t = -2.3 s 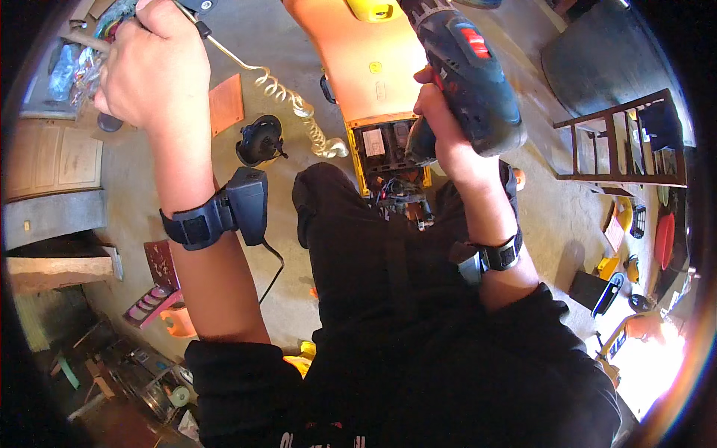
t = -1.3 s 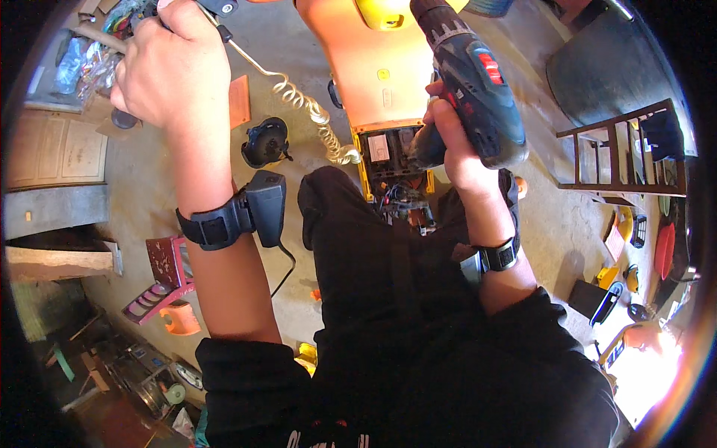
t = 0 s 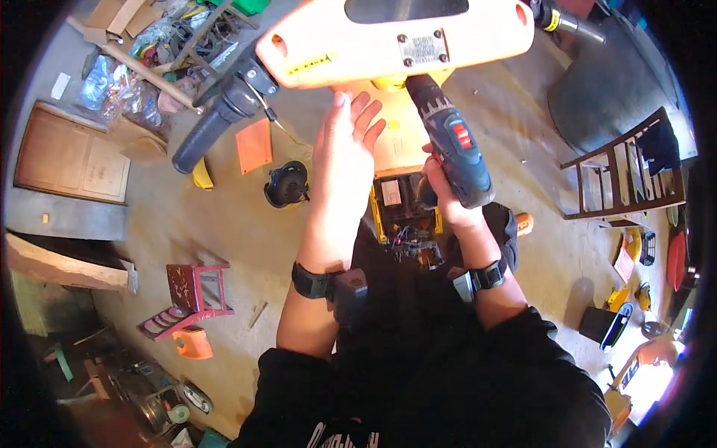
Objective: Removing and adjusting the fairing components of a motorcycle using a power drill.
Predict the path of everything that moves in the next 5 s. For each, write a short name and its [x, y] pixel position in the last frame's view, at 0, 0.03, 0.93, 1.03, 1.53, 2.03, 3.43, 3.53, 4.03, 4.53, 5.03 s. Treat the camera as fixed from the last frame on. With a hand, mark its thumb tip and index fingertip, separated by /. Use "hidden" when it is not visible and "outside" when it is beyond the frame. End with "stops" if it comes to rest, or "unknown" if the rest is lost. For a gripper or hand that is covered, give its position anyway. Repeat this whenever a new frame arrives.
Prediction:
dark blue cordless drill: [454, 148] [455, 147] [457, 140] [458, 141] [468, 151] [480, 169] [520, 171] [522, 170] [517, 162] stops
orange handlebar fairing: [392, 43] [392, 43] [406, 29] [406, 30] [418, 42] [428, 54] [466, 143] [466, 140] [461, 135] [451, 144] [458, 149]
black scooter handlebar: [241, 95] [241, 95] [251, 91] [252, 92] [286, 114] [320, 139] [342, 63] stops
left hand: [343, 101]/[356, 95] [336, 93]/[354, 89] [324, 40]/[353, 30] [324, 40]/[352, 30] [347, 57]/[370, 48] [358, 77]/[382, 68] [480, 200]/[452, 176] [471, 203]/[455, 183] [434, 170]/[443, 157] [425, 176]/[422, 164] [420, 172]/[441, 166]
right hand: [432, 166]/[433, 144] [432, 167]/[433, 144] [436, 161]/[441, 138] [437, 163]/[442, 139] [449, 174]/[454, 146] [464, 186]/[465, 167] [508, 150]/[478, 131] [508, 149]/[476, 128] [492, 144]/[461, 130] [493, 155]/[465, 143] [489, 166]/[477, 148]

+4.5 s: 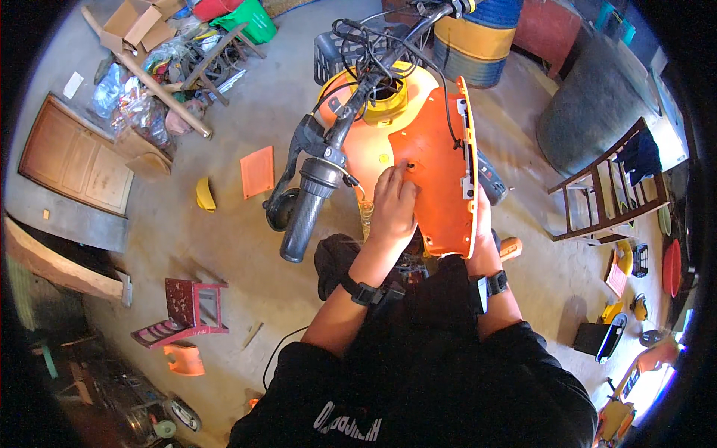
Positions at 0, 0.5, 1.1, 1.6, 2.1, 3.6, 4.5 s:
dark blue cordless drill: [491, 179] [491, 183] [556, 244] [528, 249] [538, 209] [542, 188] [537, 172]
orange handlebar fairing: [437, 170] [441, 173] [408, 141] [405, 141] [399, 142] [396, 139] [391, 142]
left hand: [414, 197]/[412, 187] [409, 191]/[427, 187] [419, 195]/[419, 159] [419, 198]/[420, 158] [412, 197]/[410, 165] [423, 183]/[422, 166] [419, 184]/[403, 156]
right hand: [471, 177]/[448, 168] [469, 187]/[459, 173] [549, 278]/[540, 235] [509, 285]/[509, 256] [523, 246]/[519, 228] [530, 228]/[521, 209] [523, 215]/[521, 194]

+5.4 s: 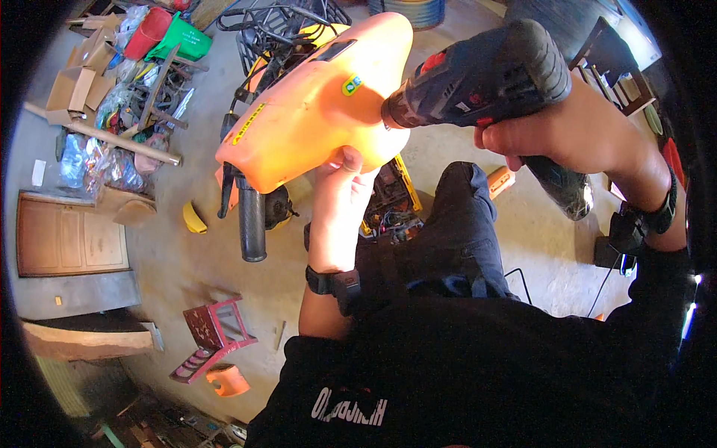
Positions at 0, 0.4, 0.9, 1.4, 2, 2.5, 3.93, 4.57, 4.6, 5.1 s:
dark blue cordless drill: [491, 87] [500, 101] [493, 128] [497, 164] [506, 196] [463, 278] [503, 226] [498, 227] [499, 227] [504, 224]
orange handlebar fairing: [323, 110] [319, 108] [303, 118] [317, 113] [329, 122] [348, 146] [353, 142] [352, 141] [351, 141] [342, 142]
left hand: [353, 150]/[354, 118] [335, 150]/[347, 109] [331, 227]/[310, 135] [284, 165]/[310, 122] [309, 171]/[323, 139] [315, 200]/[330, 159] [322, 199]/[344, 162] [314, 198]/[335, 163] [313, 198]/[334, 162] [310, 192]/[333, 158]
right hand: [492, 145]/[482, 130] [501, 164]/[482, 143] [510, 197]/[504, 199] [510, 228]/[474, 177] [518, 240]/[490, 218] [486, 282]/[451, 222] [508, 272]/[483, 249] [503, 275]/[483, 256] [503, 276]/[483, 257] [510, 273]/[488, 252]

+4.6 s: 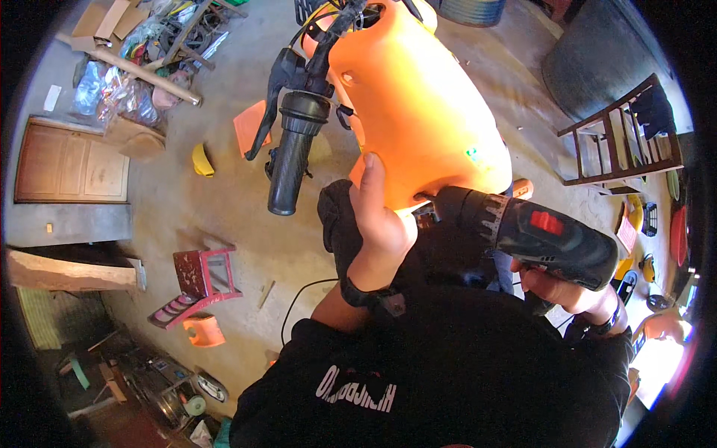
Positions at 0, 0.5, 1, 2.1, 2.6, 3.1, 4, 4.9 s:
dark blue cordless drill: [538, 236] [537, 235] [539, 234] [533, 234] [529, 236] [528, 243] [516, 114] [532, 146]
orange handlebar fairing: [420, 110] [410, 108] [414, 108] [438, 107] [429, 107] [425, 115] [513, 196] [486, 205]
left hand: [365, 159]/[395, 127] [365, 151]/[394, 122] [361, 152]/[397, 129] [372, 150]/[400, 127] [373, 155]/[404, 131] [367, 149]/[397, 129] [509, 274]/[497, 265] [403, 179]/[402, 160]
right hand: [530, 285]/[517, 261] [530, 284]/[517, 258] [522, 281]/[513, 260] [526, 264]/[520, 250] [525, 278]/[518, 260] [524, 277]/[513, 222] [564, 199]/[549, 166] [525, 207]/[507, 180]

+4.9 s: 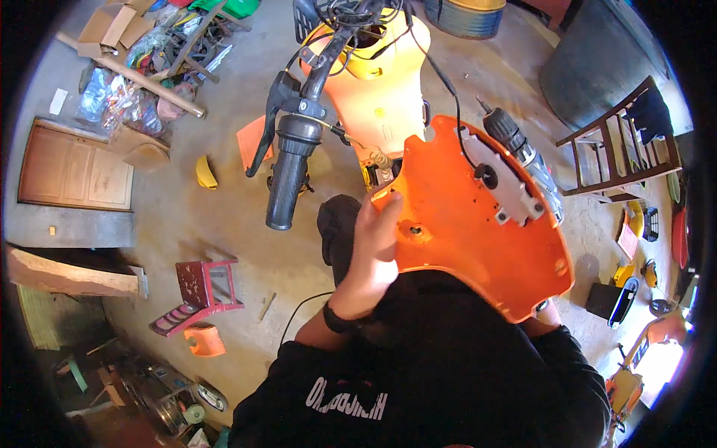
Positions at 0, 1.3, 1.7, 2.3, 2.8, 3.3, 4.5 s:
dark blue cordless drill: [524, 159] [514, 166] [501, 158] [540, 176] [480, 192] [486, 186] [500, 250]
orange handlebar fairing: [476, 218] [424, 217] [421, 221] [425, 224] [421, 215] [424, 223] [412, 209]
left hand: [395, 195]/[395, 176] [403, 234]/[395, 225] [404, 243]/[395, 240] [404, 239]/[394, 244] [415, 246]/[406, 249] [411, 238]/[403, 246] [390, 236]/[381, 220]
right hand: [518, 219]/[500, 193] [492, 198]/[474, 156] [489, 183]/[473, 147] [525, 207]/[512, 159] [457, 217]/[455, 184] [461, 217]/[455, 187] [507, 291]/[485, 246]

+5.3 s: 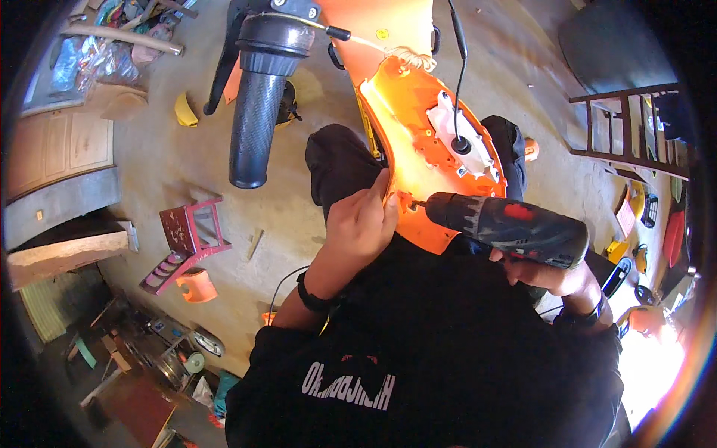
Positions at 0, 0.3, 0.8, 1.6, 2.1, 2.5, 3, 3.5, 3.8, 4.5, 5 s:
dark blue cordless drill: [515, 227] [515, 227] [510, 218] [467, 194] [444, 199] [447, 202] [466, 206] [439, 198] [433, 199] [496, 186] [510, 206]
orange handlebar fairing: [431, 155] [431, 159] [429, 161] [395, 188] [397, 187] [403, 182] [412, 179] [416, 174] [412, 176] [416, 188] [404, 186]
left hand: [393, 194]/[383, 170] [388, 201]/[381, 179] [395, 200]/[388, 180] [387, 224]/[391, 230] [393, 224]/[399, 231] [399, 223]/[398, 226] [401, 222]/[400, 224] [415, 225]/[416, 223] [409, 232]/[409, 231] [402, 228]/[399, 230] [394, 228]/[392, 217]
right hand: [518, 277]/[498, 232] [515, 279]/[495, 238] [515, 267]/[495, 223] [487, 233]/[464, 219] [463, 239]/[437, 217] [465, 245]/[443, 219] [482, 249]/[456, 214] [452, 239]/[436, 219] [448, 239]/[420, 211] [517, 237]/[494, 197] [519, 243]/[503, 213]

